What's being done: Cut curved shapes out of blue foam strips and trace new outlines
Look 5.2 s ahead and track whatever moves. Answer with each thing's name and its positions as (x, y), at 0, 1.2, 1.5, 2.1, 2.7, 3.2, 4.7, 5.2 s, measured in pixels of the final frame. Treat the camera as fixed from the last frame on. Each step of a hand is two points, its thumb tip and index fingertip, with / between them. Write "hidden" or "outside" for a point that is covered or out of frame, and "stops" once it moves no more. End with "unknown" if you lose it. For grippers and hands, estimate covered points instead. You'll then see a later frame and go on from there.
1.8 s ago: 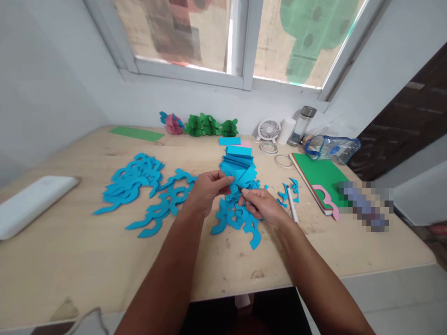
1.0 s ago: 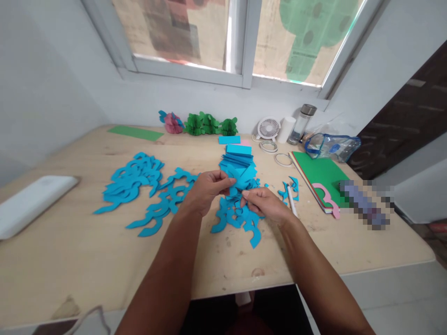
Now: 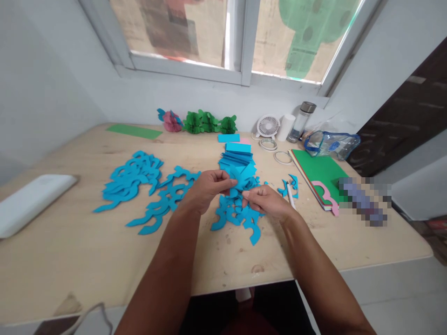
small black scissors: (241, 191) (244, 187) (246, 183) (245, 179) (245, 179) (246, 180) (274, 173) (252, 182)
blue foam strip: (236, 182) (237, 177) (241, 169) (242, 169) (241, 169) (243, 169) (257, 173) (248, 166)
left hand: (240, 183)/(232, 188) (236, 176)/(229, 179) (236, 174)/(230, 173) (244, 175)/(236, 176) (244, 174)/(236, 176) (244, 175)/(237, 178) (254, 180)/(248, 184) (243, 173)/(237, 175)
right hand: (241, 193)/(243, 210) (245, 186)/(245, 200) (249, 177)/(246, 191) (247, 177)/(243, 192) (246, 177)/(242, 191) (247, 177)/(243, 191) (262, 172)/(263, 176) (253, 174)/(246, 189)

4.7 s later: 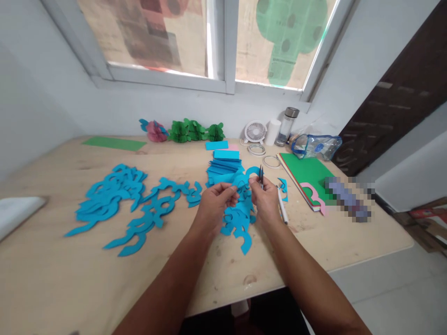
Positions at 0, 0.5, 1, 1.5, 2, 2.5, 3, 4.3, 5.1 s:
small black scissors: (261, 179) (240, 189) (240, 190) (241, 191) (240, 189) (240, 189) stops
blue foam strip: (244, 180) (234, 173) stops
left hand: (241, 188)/(235, 192) (229, 182)/(224, 184) (232, 184)/(225, 187) (232, 183)/(225, 186) (231, 183)/(223, 185) (231, 184)/(225, 185) (229, 185)/(224, 185) (229, 185)/(224, 185) (235, 185)/(230, 188)
right hand: (250, 178)/(251, 182) (240, 181)/(235, 196) (239, 181)/(236, 198) (240, 181)/(236, 197) (240, 181)/(235, 197) (239, 182)/(236, 198) (237, 183)/(236, 200) (236, 183)/(234, 198) (237, 183)/(239, 202)

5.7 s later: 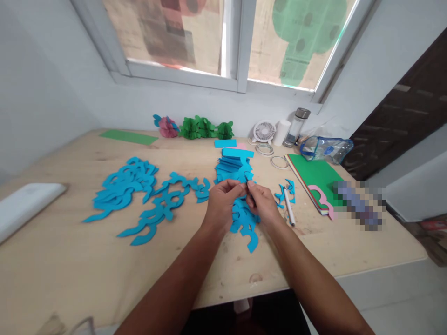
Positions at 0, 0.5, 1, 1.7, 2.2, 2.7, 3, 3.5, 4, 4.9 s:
left hand: (247, 186)/(243, 189) (247, 186)/(243, 189) (247, 186)/(243, 190) (247, 186)/(244, 189) (242, 182)/(239, 185) (240, 182)/(237, 187) stops
right hand: (248, 180)/(252, 202) (247, 181)/(251, 202) (247, 181)/(252, 201) (248, 180)/(252, 201) (247, 181)/(244, 197) (244, 182)/(243, 200) (243, 184)/(242, 202) (243, 184)/(242, 202) (245, 184)/(241, 202) (245, 186)/(251, 205)

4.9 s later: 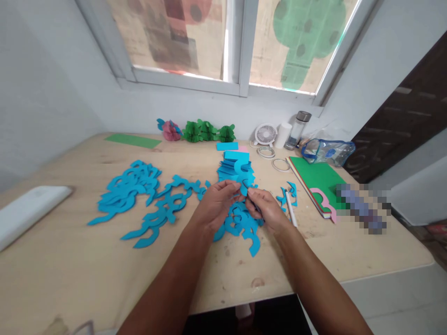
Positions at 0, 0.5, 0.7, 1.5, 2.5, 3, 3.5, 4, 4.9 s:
small black scissors: (249, 195) (248, 193) (248, 193) (248, 194) (248, 195) (247, 194) (266, 187) (262, 182) (247, 193)
blue foam strip: (244, 180) (244, 178) (244, 179) (242, 177) (240, 177) (239, 177) (232, 176) (241, 181) (232, 184)
left hand: (243, 184)/(237, 189) (244, 184)/(237, 190) (244, 185)/(238, 190) (245, 184)/(240, 189) (243, 183)/(238, 186) (243, 182)/(238, 185) (239, 181)/(232, 184) (249, 187)/(245, 188) (246, 183)/(242, 199)
right hand: (247, 189)/(253, 208) (248, 187)/(250, 205) (249, 187)/(251, 204) (249, 186)/(251, 205) (248, 187)/(251, 206) (246, 188)/(250, 207) (271, 175)/(259, 184) (252, 185)/(254, 188) (250, 186)/(242, 206)

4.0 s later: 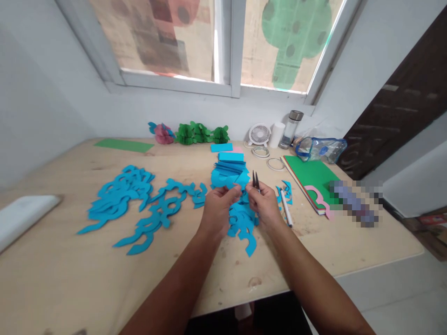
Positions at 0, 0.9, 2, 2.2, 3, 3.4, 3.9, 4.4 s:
small black scissors: (256, 182) (241, 193) (243, 192) (242, 192) (246, 188) (242, 187) stops
blue foam strip: (234, 181) (225, 185) (227, 187) (227, 186) (233, 182) (233, 187) stops
left hand: (243, 187)/(239, 189) (239, 184)/(236, 200) (242, 185)/(238, 201) (242, 186)/(239, 200) (227, 178)/(221, 174) (237, 187)/(237, 185) (235, 186)/(235, 191) (237, 187)/(235, 192)
right hand: (246, 186)/(248, 188) (243, 186)/(236, 207) (245, 186)/(239, 206) (245, 186)/(240, 207) (249, 182)/(242, 197) (244, 185)/(245, 204) stops

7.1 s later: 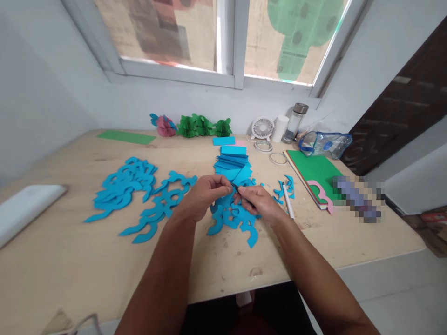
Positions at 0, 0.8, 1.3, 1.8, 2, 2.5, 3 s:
small black scissors: (237, 189) (237, 189) (240, 185) (242, 184) stops
left hand: (234, 191)/(230, 194) (234, 191)/(231, 194) (235, 182)/(232, 188) (238, 178)/(236, 183) stops
right hand: (238, 186)/(238, 205) (238, 186)/(237, 205) (240, 182)/(238, 198) (242, 178)/(241, 195) (243, 178)/(243, 196) (243, 178)/(245, 197) (244, 177)/(242, 193)

